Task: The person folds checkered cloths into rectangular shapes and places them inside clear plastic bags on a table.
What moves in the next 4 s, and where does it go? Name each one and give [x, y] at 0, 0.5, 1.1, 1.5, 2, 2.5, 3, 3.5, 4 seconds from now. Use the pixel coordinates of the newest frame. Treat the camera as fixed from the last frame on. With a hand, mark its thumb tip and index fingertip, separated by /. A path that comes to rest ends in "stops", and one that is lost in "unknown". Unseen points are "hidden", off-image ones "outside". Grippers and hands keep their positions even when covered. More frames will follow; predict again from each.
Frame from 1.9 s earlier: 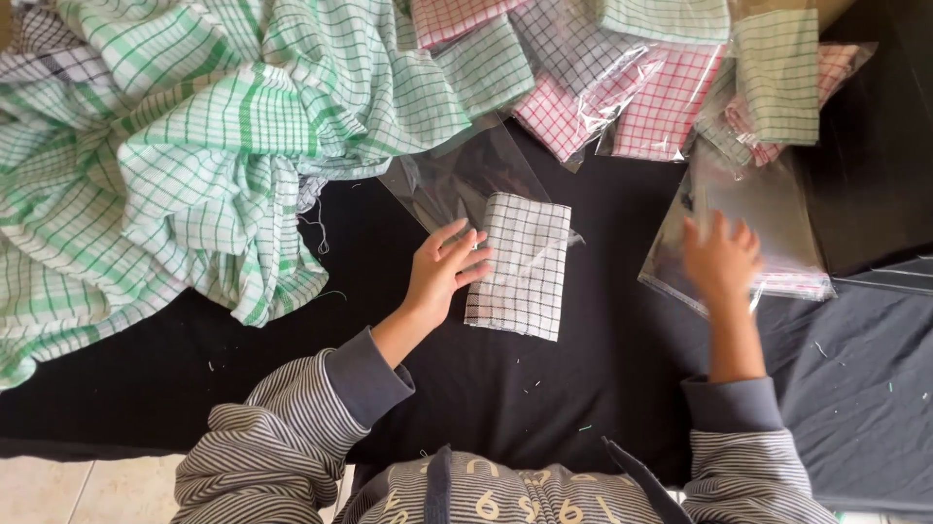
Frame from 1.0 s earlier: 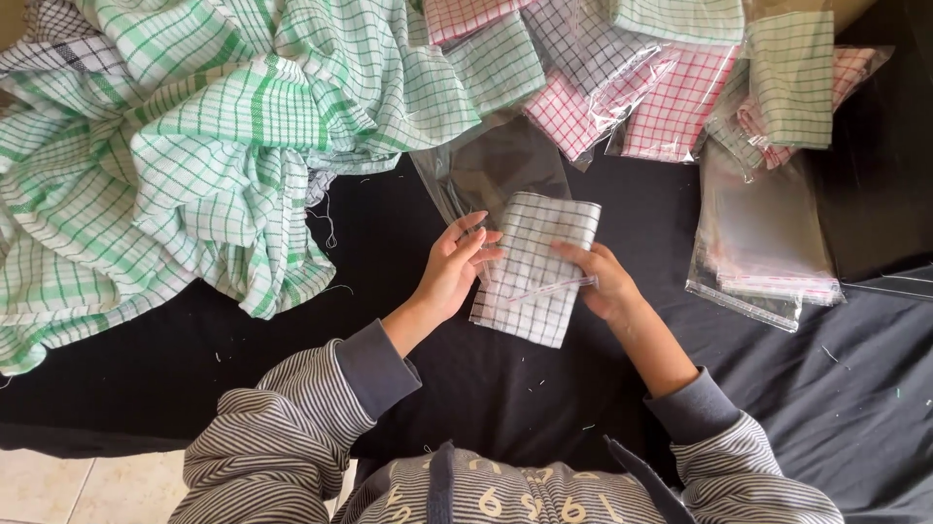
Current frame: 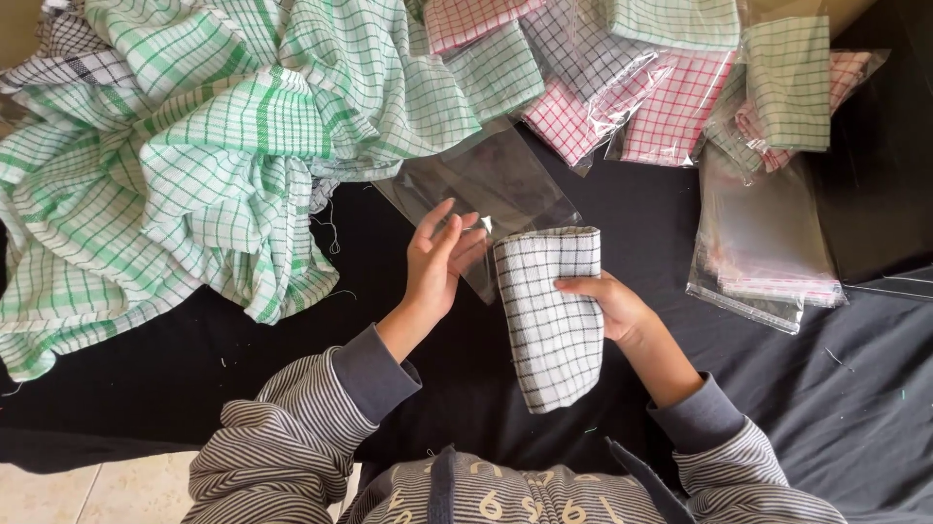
white cloth with black checks: [551, 316] [538, 300] [530, 300] [527, 304] [526, 300] [513, 257] [501, 240] [491, 239] [489, 223]
clear plastic bag: [475, 199] [463, 189] [455, 157] [489, 183] [496, 192] [474, 214] [485, 226] [489, 238] [491, 229]
left hand: [457, 218]/[452, 203] [485, 230]/[488, 205] [511, 255]/[497, 220] [515, 270]/[513, 218] [523, 268]/[518, 253] [502, 247]/[498, 241] [517, 258]/[517, 261] [525, 271]/[529, 278] [506, 257]/[513, 264]
right hand: [557, 287]/[542, 267] [540, 274]/[531, 260] [523, 267]/[528, 259] [541, 245]/[536, 262] [542, 276]/[556, 256] [566, 251]/[590, 241] [535, 259]/[553, 254] [544, 268]/[536, 249] [596, 267]/[568, 262]

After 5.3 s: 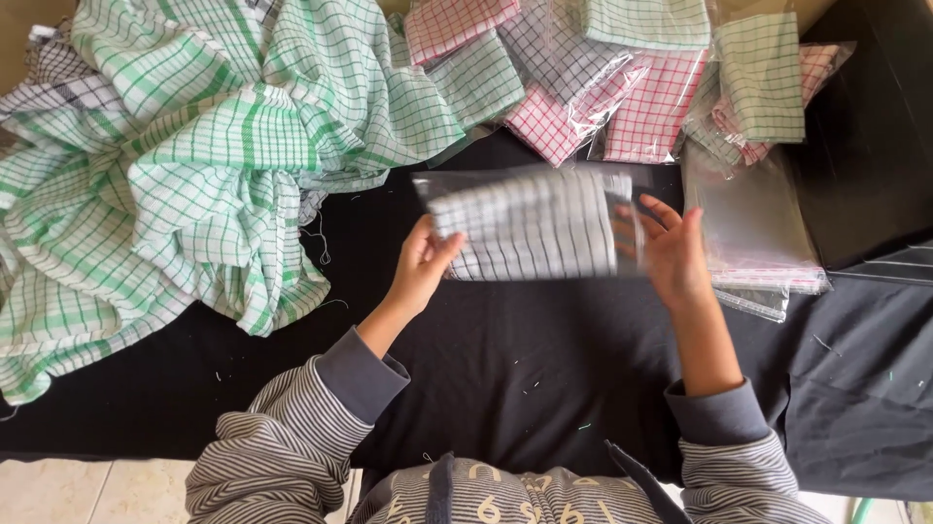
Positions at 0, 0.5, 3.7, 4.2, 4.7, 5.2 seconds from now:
white cloth with black checks: [525, 227] [576, 223] [625, 4] stops
clear plastic bag: [528, 224] [585, 221] [629, 5] stops
left hand: [465, 236]/[457, 221] [468, 245]/[458, 219] [464, 266]/[445, 227] [421, 236]/[405, 209] [347, 217]/[338, 170] [348, 170]/[353, 148]
right hand: [702, 210]/[643, 197] [616, 210]/[626, 198] unknown

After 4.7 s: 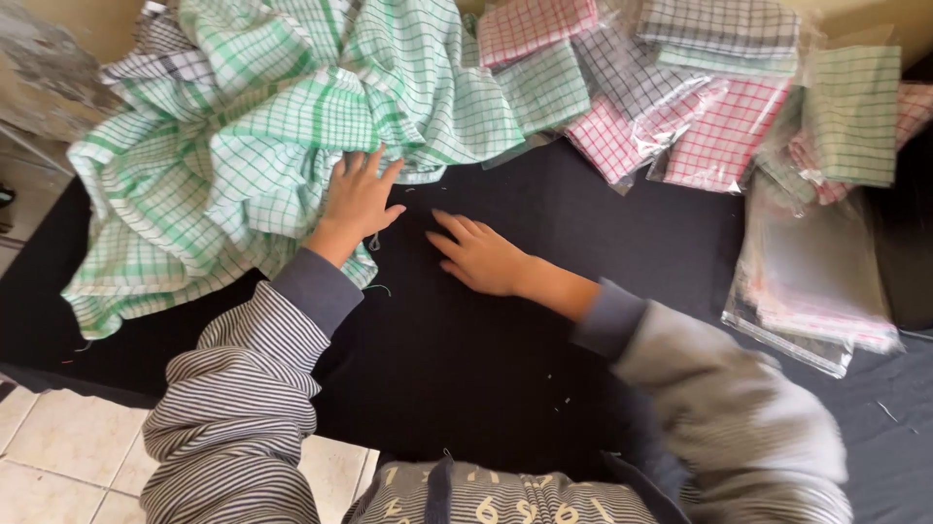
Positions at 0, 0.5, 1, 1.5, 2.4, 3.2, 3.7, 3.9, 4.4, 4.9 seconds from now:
green and white checkered cloth: [433, 90] [439, 81] [481, 154] [565, 282] [549, 263] [542, 265] [573, 240] [579, 245] [586, 226] [582, 220]
left hand: [403, 206]/[400, 161] [409, 161]/[417, 141] [393, 150]/[390, 111] [520, 184]/[491, 188] [400, 231]/[389, 204] [415, 204]/[399, 135] [503, 242]/[517, 205] [481, 360]/[495, 327] [474, 326]/[466, 316] [429, 311]/[427, 299]
right hand: [445, 263]/[430, 234] [425, 184]/[424, 180] [548, 312]/[569, 302] [664, 374]/[662, 390] [711, 207]/[727, 210] [637, 178]/[636, 159] [729, 182]/[748, 160] [662, 333]/[668, 327] [656, 345]/[650, 324] [791, 326]/[774, 307]

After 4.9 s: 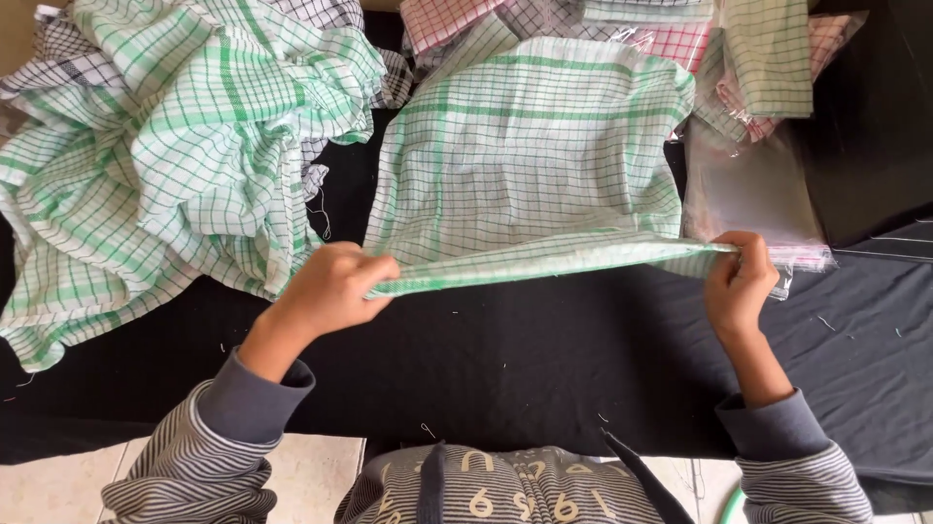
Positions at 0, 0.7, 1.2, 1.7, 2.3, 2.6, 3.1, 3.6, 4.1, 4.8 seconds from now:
green and white checkered cloth: [528, 182] [515, 236] [521, 215] [522, 199] [517, 196] [522, 198] [521, 194] [522, 194] [540, 194] [524, 235]
left hand: [392, 293]/[387, 280] [321, 330]/[347, 331] [346, 250]/[347, 226] [371, 199]/[382, 179] [426, 202]/[430, 190] [517, 272]/[522, 241] [434, 223]/[394, 179] [436, 224]/[432, 189] [467, 113]/[459, 93] [421, 181]/[435, 166]
right hand: [737, 260]/[721, 244] [750, 394]/[709, 388] [745, 294]/[741, 284] [700, 228]/[695, 220] [655, 226]/[656, 211] [549, 264]/[540, 233] [624, 234]/[633, 205] [626, 241]/[633, 208] [638, 110]/[667, 93] [728, 201]/[701, 187]

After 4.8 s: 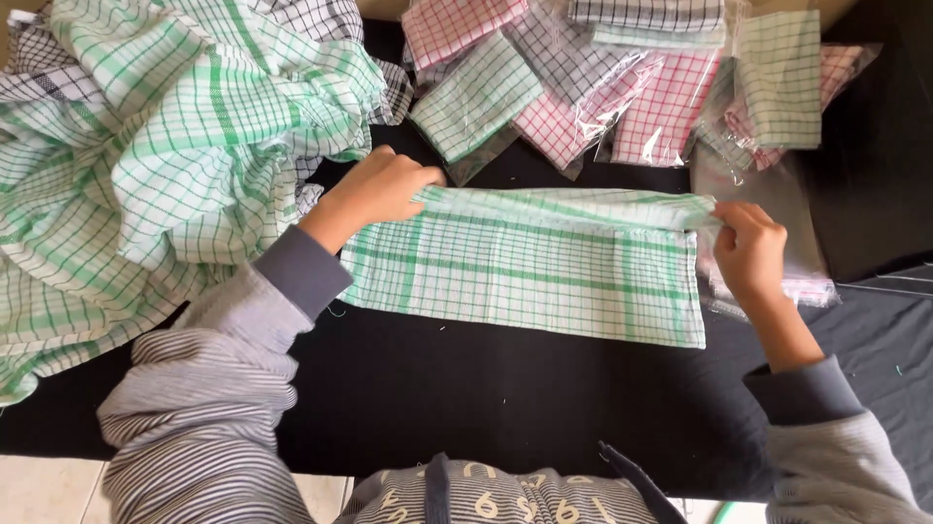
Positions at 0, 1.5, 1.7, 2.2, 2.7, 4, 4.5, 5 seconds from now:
green and white checkered cloth: [528, 262] [524, 250] [524, 255] [519, 260] [520, 264] [532, 261] [574, 261] [578, 263]
left hand: [422, 203]/[437, 188] [355, 144]/[368, 150] [357, 221]/[350, 209] [340, 269]/[341, 277] [419, 268]/[438, 261] [383, 238]/[360, 211] [527, 252]/[535, 222] [500, 291]/[506, 240]
right hand: [737, 232]/[710, 216] [730, 251]/[724, 246] [691, 316]/[680, 303] [701, 333]/[681, 320] [644, 304]/[625, 268] [526, 251]/[507, 234] [580, 210]/[528, 215] [551, 252]/[590, 195]

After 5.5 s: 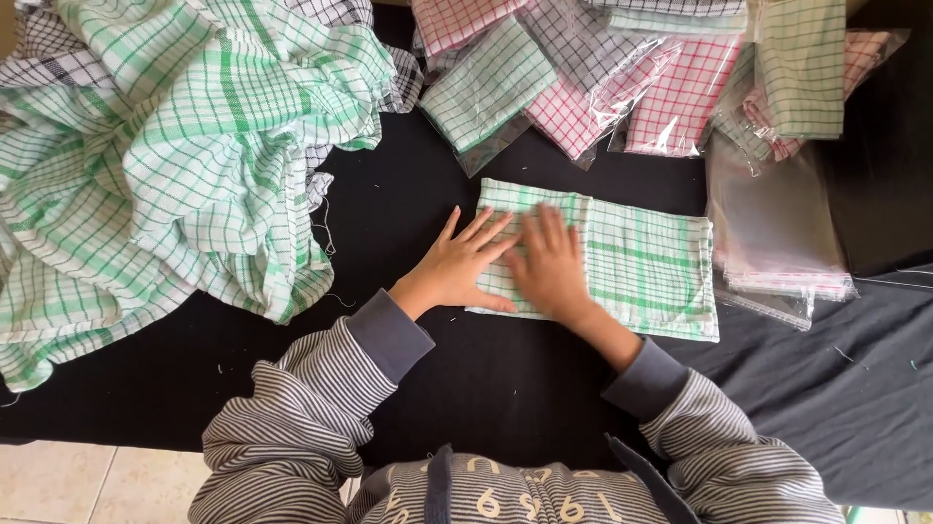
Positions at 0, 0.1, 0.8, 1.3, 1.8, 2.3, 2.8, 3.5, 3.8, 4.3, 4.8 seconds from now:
green and white checkered cloth: [598, 261] [597, 261] [605, 258] [638, 259] [638, 261] [633, 263] [639, 264] [637, 266] [638, 268] [617, 252] [616, 263]
left hand: [515, 315]/[518, 238] [514, 316]/[516, 233] [515, 256]/[499, 206] [610, 249]/[622, 205] [606, 289]/[592, 211] [605, 305]/[593, 224] [603, 312]/[583, 224] [596, 274]/[575, 221] [584, 265]/[580, 212] [614, 276]/[620, 232] [620, 290]/[595, 231]
right hand: [508, 251]/[523, 214] [531, 240]/[549, 205] [593, 215]/[590, 199] [644, 219]/[611, 202] [681, 221]/[618, 220] [633, 246]/[655, 218] [607, 240]/[611, 208] [620, 228]/[635, 198] [627, 226]/[621, 209] [637, 224]/[605, 215] [663, 223]/[646, 209]

